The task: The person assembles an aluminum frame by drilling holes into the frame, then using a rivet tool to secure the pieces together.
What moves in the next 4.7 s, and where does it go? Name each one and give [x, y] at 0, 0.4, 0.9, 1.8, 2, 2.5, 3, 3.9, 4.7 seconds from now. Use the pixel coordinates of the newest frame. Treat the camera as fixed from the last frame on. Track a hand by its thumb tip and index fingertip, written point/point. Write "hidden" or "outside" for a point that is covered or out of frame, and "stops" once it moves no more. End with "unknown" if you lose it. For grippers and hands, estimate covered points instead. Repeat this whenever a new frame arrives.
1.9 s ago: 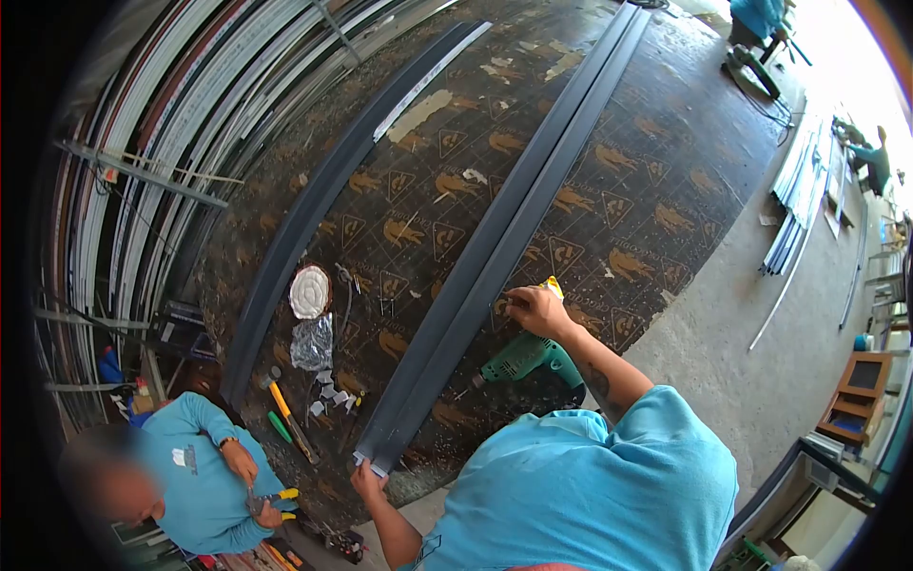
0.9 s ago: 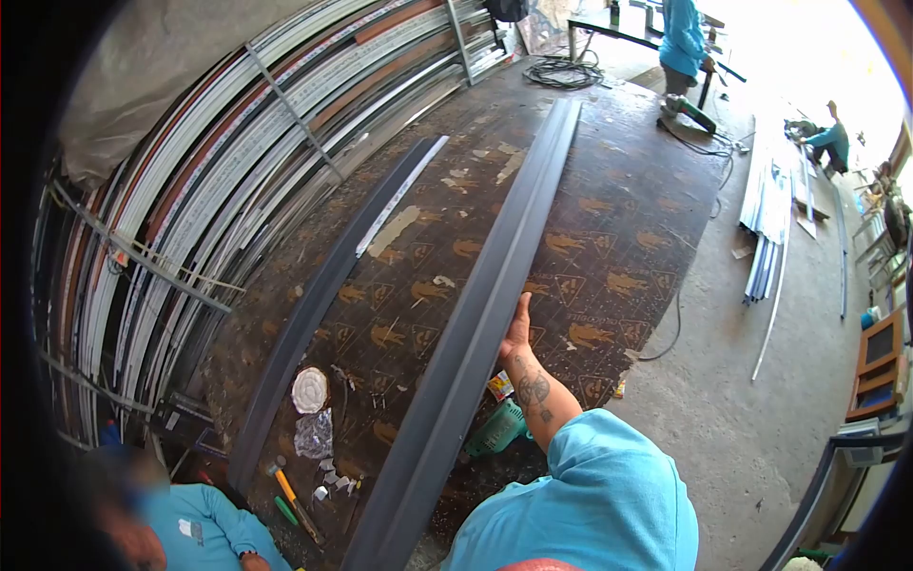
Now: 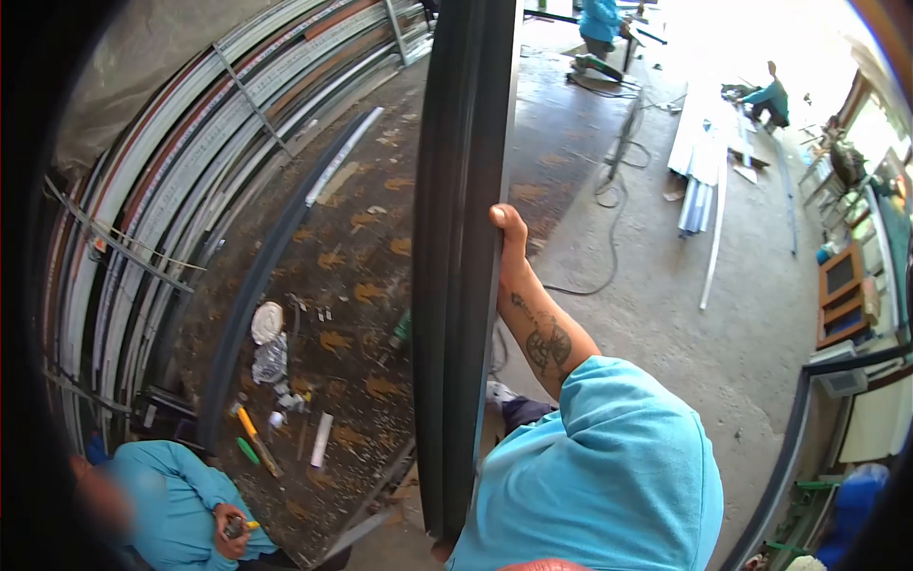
long dark gray aluminum profile: [459, 214] [582, 220] [672, 152] [747, 194] [766, 222] [727, 381] [446, 340] [347, 100] [337, 243]
left hand: [390, 508]/[373, 504] [451, 492]/[434, 483] [710, 348]/[654, 271] unknown
right hand: [501, 206]/[449, 208] [698, 318]/[628, 292] [749, 302]/[701, 215] [717, 259]/[762, 178] [696, 277]/[745, 215] [609, 328]/[631, 368] [432, 267]/[453, 289] [358, 133]/[379, 111] [612, 398]/[621, 395]

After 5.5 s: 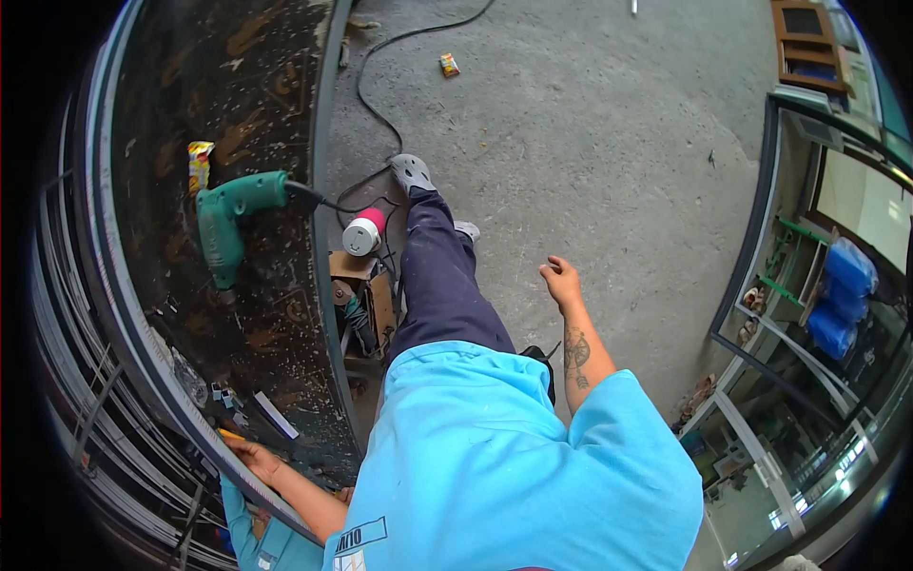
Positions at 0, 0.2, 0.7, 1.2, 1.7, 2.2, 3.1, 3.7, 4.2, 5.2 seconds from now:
long dark gray aluminum profile: [111, 271] [136, 264] [180, 306] [140, 346] stops
left hand: [224, 459]/[215, 442] [236, 447]/[223, 432] [249, 386]/[242, 377] [259, 400]/[262, 381] [339, 393]/[340, 374] [318, 395]/[315, 386] [391, 383]/[408, 366] [331, 387]/[329, 366] [326, 382]/[323, 365] [273, 399]/[269, 389]
right hand: [540, 267]/[548, 257] [544, 255]/[553, 244] [556, 236]/[562, 220] [244, 165]/[249, 127] [243, 331]/[256, 309] [372, 271]/[380, 261] [416, 250]/[426, 222] [172, 374]/[169, 349] unknown

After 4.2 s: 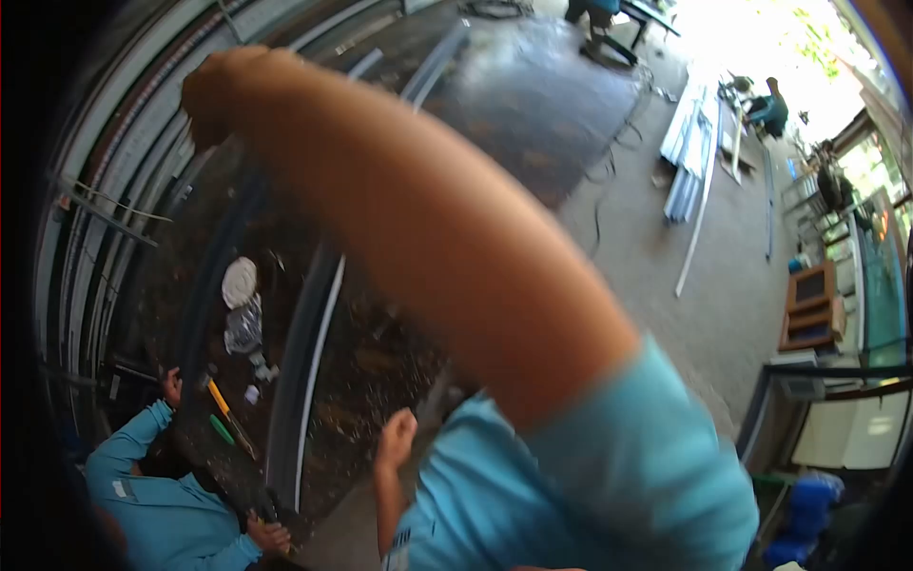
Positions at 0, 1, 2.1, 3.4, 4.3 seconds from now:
long dark gray aluminum profile: [325, 271] [325, 271] [329, 322] [346, 322] [365, 255]
left hand: [406, 417]/[403, 408] [386, 388]/[371, 385] [314, 504]/[312, 511] [293, 488]/[302, 486] [304, 481]/[316, 480]
right hand: [186, 147]/[191, 118] [360, 308]/[356, 302] [337, 374]/[326, 371] [322, 374]/[310, 370] [313, 385]/[313, 379]

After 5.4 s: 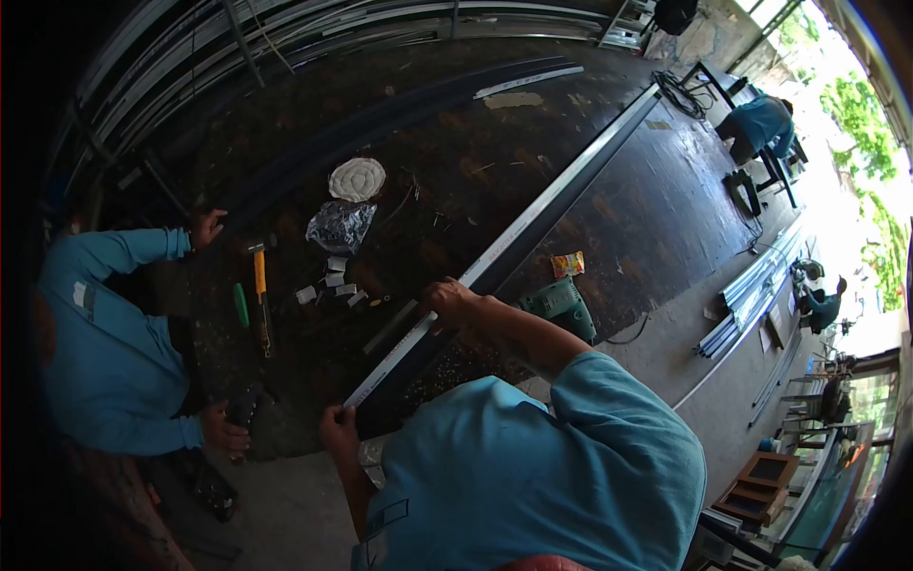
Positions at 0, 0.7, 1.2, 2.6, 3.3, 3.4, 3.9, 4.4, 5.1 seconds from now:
long dark gray aluminum profile: [506, 250] [468, 284] [454, 301] [369, 370] [354, 385] [358, 385] [364, 387] [357, 396] [360, 400]
green corded electric drill: [556, 301] [556, 301] [556, 297] [352, 440] [340, 458] [341, 459] [342, 461] [344, 463] [347, 473]
left hand: [352, 407]/[340, 408] [349, 422]/[342, 421] [363, 434]/[352, 437] [360, 424]/[336, 408] [366, 436]/[327, 421] [372, 439]/[336, 422] [375, 433]/[344, 420] stops
right hand: [438, 335]/[421, 317] [423, 347]/[419, 339] [566, 285]/[588, 269] [371, 465]/[348, 415] [358, 469]/[325, 439] [360, 467]/[327, 441] [366, 471]/[328, 444] [373, 467]/[333, 448] [377, 474]/[337, 464]

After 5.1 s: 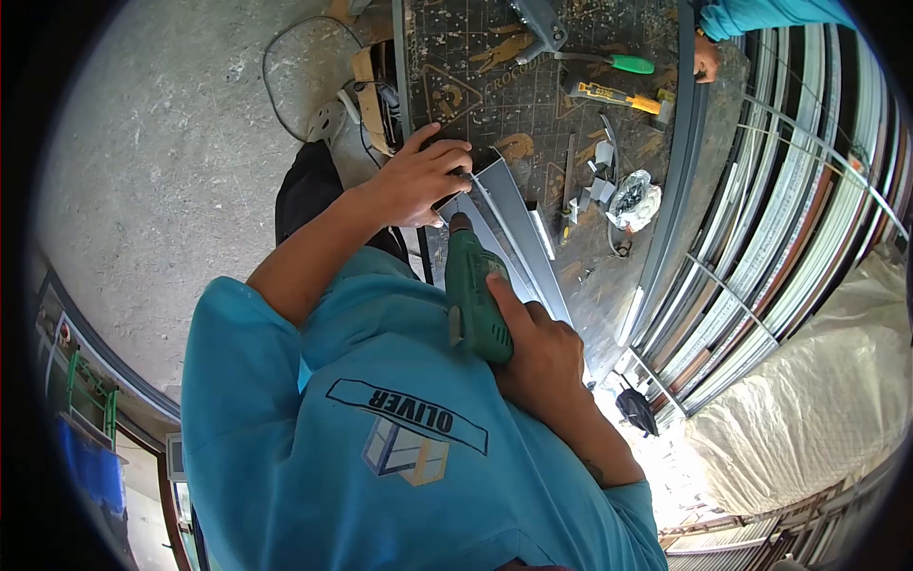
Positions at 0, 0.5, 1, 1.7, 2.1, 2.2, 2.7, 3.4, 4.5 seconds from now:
long dark gray aluminum profile: [516, 250] [496, 260] [515, 231] [513, 239] [516, 242] [518, 245] [528, 260] [509, 277] [508, 265]
green corded electric drill: [476, 293] [543, 262] [513, 298] [490, 293] [489, 289] [492, 288] [489, 301] [545, 272] [575, 251]
left hand: [433, 226]/[464, 192] [431, 223]/[465, 193] [433, 223]/[466, 191] [433, 225]/[467, 191] [432, 225]/[468, 190] [432, 226]/[469, 190] [433, 220]/[470, 191] [433, 225]/[465, 191] [500, 198]/[505, 156]
right hand: [483, 346]/[494, 275] [538, 313]/[544, 270] [507, 350]/[547, 285] [501, 344]/[515, 269] [501, 342]/[505, 267] [501, 340]/[505, 268] [510, 346]/[504, 279] [541, 318]/[544, 275] [562, 294]/[601, 240]

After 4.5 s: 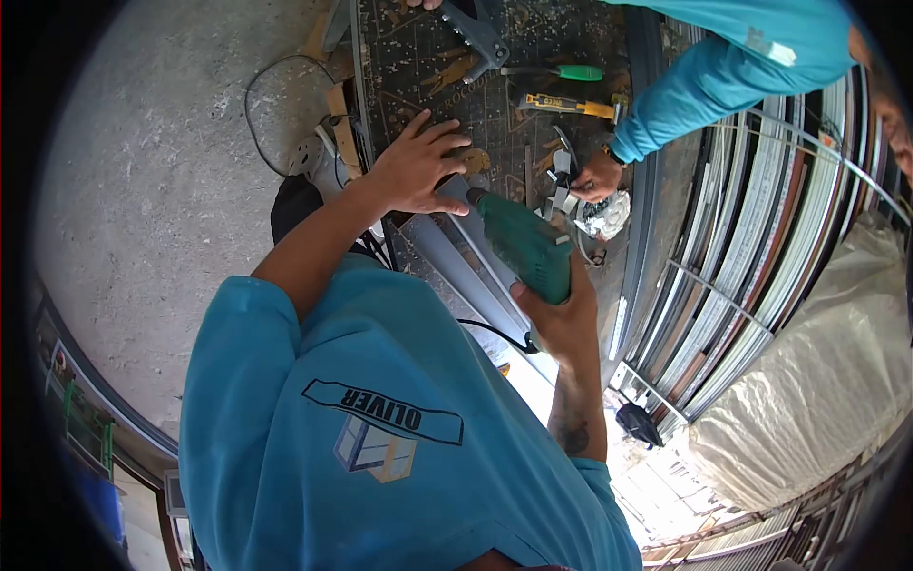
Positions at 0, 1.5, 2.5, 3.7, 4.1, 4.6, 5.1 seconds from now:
long dark gray aluminum profile: [471, 271] [440, 239] [470, 255] [456, 251] [444, 240] [440, 235] [460, 248]
green corded electric drill: [525, 246] [489, 242] [543, 214] [511, 245] [497, 241] [490, 240] [521, 221]
left hand: [457, 209]/[460, 169] [437, 211]/[461, 172] [438, 209]/[462, 169] [441, 210]/[461, 170] [438, 211]/[460, 171] [438, 209]/[462, 172] [441, 204]/[462, 169]
right hand: [515, 287]/[551, 233] [498, 296]/[512, 227] [546, 256]/[546, 221] [512, 291]/[538, 224] [504, 291]/[519, 220] [508, 293]/[509, 221] [527, 271]/[541, 203]

